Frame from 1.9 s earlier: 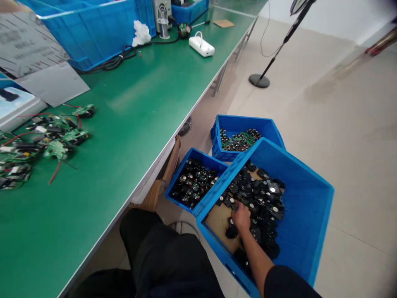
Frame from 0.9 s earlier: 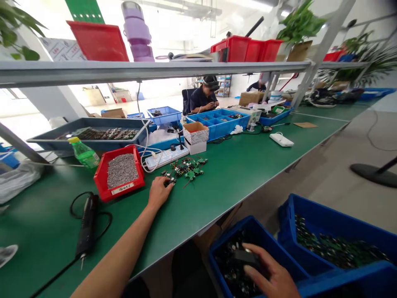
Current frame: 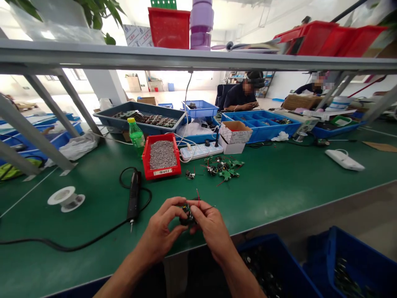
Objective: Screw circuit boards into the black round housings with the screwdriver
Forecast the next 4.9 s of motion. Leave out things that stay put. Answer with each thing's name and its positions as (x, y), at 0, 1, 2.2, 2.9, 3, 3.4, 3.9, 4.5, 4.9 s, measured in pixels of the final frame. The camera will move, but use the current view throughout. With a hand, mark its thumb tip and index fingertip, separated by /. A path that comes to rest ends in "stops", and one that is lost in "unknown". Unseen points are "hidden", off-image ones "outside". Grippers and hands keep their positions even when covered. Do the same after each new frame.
black round housing: (194, 217) (191, 208) (191, 215) stops
green circuit board with red wires: (187, 214) (165, 226) (172, 214) (188, 217) (187, 216) (187, 216) (188, 216) (189, 215) (187, 213)
left hand: (182, 224)/(185, 223) (158, 234)/(161, 232) (166, 221)/(168, 217) (181, 226)/(186, 222) (179, 225)/(184, 221) (183, 223)/(187, 219) (185, 222)/(188, 219) (188, 220)/(189, 218) (184, 225)/(189, 216)
right hand: (191, 205)/(185, 202) (196, 211)/(199, 190) (198, 217)/(204, 197) (191, 224)/(199, 202) (191, 224)/(199, 202) (191, 224)/(199, 203) (192, 225)/(199, 204) (193, 225)/(199, 204) (189, 221)/(198, 206)

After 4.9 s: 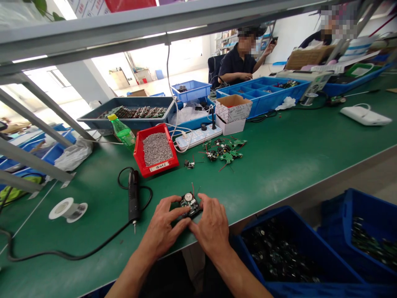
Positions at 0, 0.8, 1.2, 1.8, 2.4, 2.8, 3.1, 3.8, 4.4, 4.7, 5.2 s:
left hand: (187, 219)/(191, 209) (175, 218)/(178, 214) (163, 152)/(162, 150) (162, 150)/(162, 149) (180, 201)/(180, 202) (178, 201)/(183, 204) (171, 196)/(183, 194) (160, 151)/(160, 151) (164, 171)/(163, 170) (172, 188)/(174, 187) (182, 203)/(182, 203)
right hand: (192, 214)/(200, 197) (190, 218)/(185, 210) (190, 212)/(185, 204) (190, 213)/(185, 204) (188, 214)/(185, 205) (188, 213)/(185, 205) (188, 214)/(184, 204) (189, 214)/(184, 200) (189, 214)/(184, 200) (189, 214)/(184, 198) (189, 213)/(185, 195)

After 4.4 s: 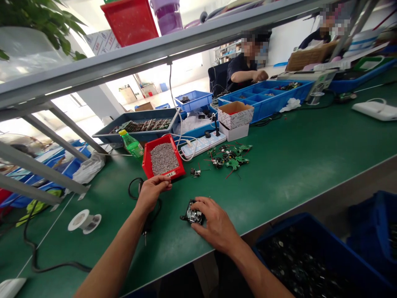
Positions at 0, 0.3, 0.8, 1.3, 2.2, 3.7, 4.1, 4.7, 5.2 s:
left hand: (170, 181)/(169, 180) (179, 197)/(180, 196) (189, 213)/(189, 212) (190, 214)/(192, 215) (170, 162)/(171, 162) (193, 213)/(193, 212) (182, 178)/(180, 176) (170, 162)/(170, 161) (190, 198)/(188, 197)
right hand: (197, 224)/(191, 210) (197, 224)/(191, 208) (197, 223)/(192, 205) (197, 223)/(192, 206) (198, 224)/(192, 205) (197, 223)/(195, 202) stops

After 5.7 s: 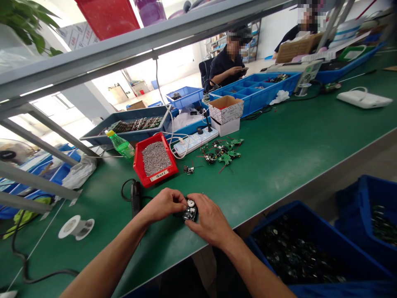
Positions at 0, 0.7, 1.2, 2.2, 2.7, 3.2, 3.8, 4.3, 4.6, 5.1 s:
black electric screwdriver: (136, 200) (136, 200) (136, 207) (146, 178) stops
left hand: (185, 208)/(186, 209) (182, 207)/(187, 210) (146, 199)/(132, 194) (135, 194)/(163, 179) (135, 195)/(166, 181) (144, 194)/(167, 184) (131, 196)/(165, 182) (130, 201)/(167, 183) (142, 200)/(170, 185) (130, 201)/(169, 182)

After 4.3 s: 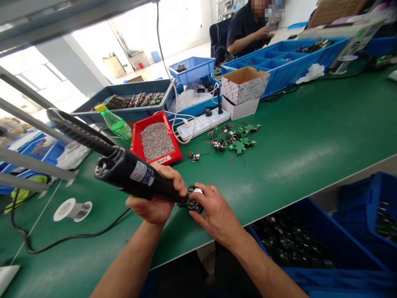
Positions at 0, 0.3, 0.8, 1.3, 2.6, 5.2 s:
black electric screwdriver: (140, 178) (144, 179) (141, 178) (148, 177) (155, 173) (138, 198)
left hand: (117, 206)/(171, 178) (135, 206)/(175, 180) (116, 208)/(174, 176) (127, 203)/(178, 177) (136, 200)/(181, 174) (154, 201)/(151, 195)
right hand: (194, 211)/(189, 199) (194, 211)/(188, 198) (194, 211)/(190, 196) (194, 211)/(190, 194) (196, 212)/(192, 190) (276, 231)/(279, 228)

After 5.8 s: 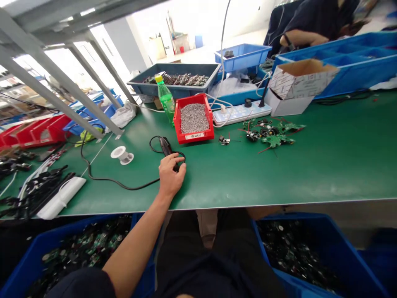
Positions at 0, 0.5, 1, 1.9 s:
black electric screwdriver: (169, 154) (170, 156) (173, 158) (181, 165)
left hand: (185, 163)/(185, 159) (184, 165)/(185, 161) (185, 166)/(187, 162) (193, 236)/(195, 236)

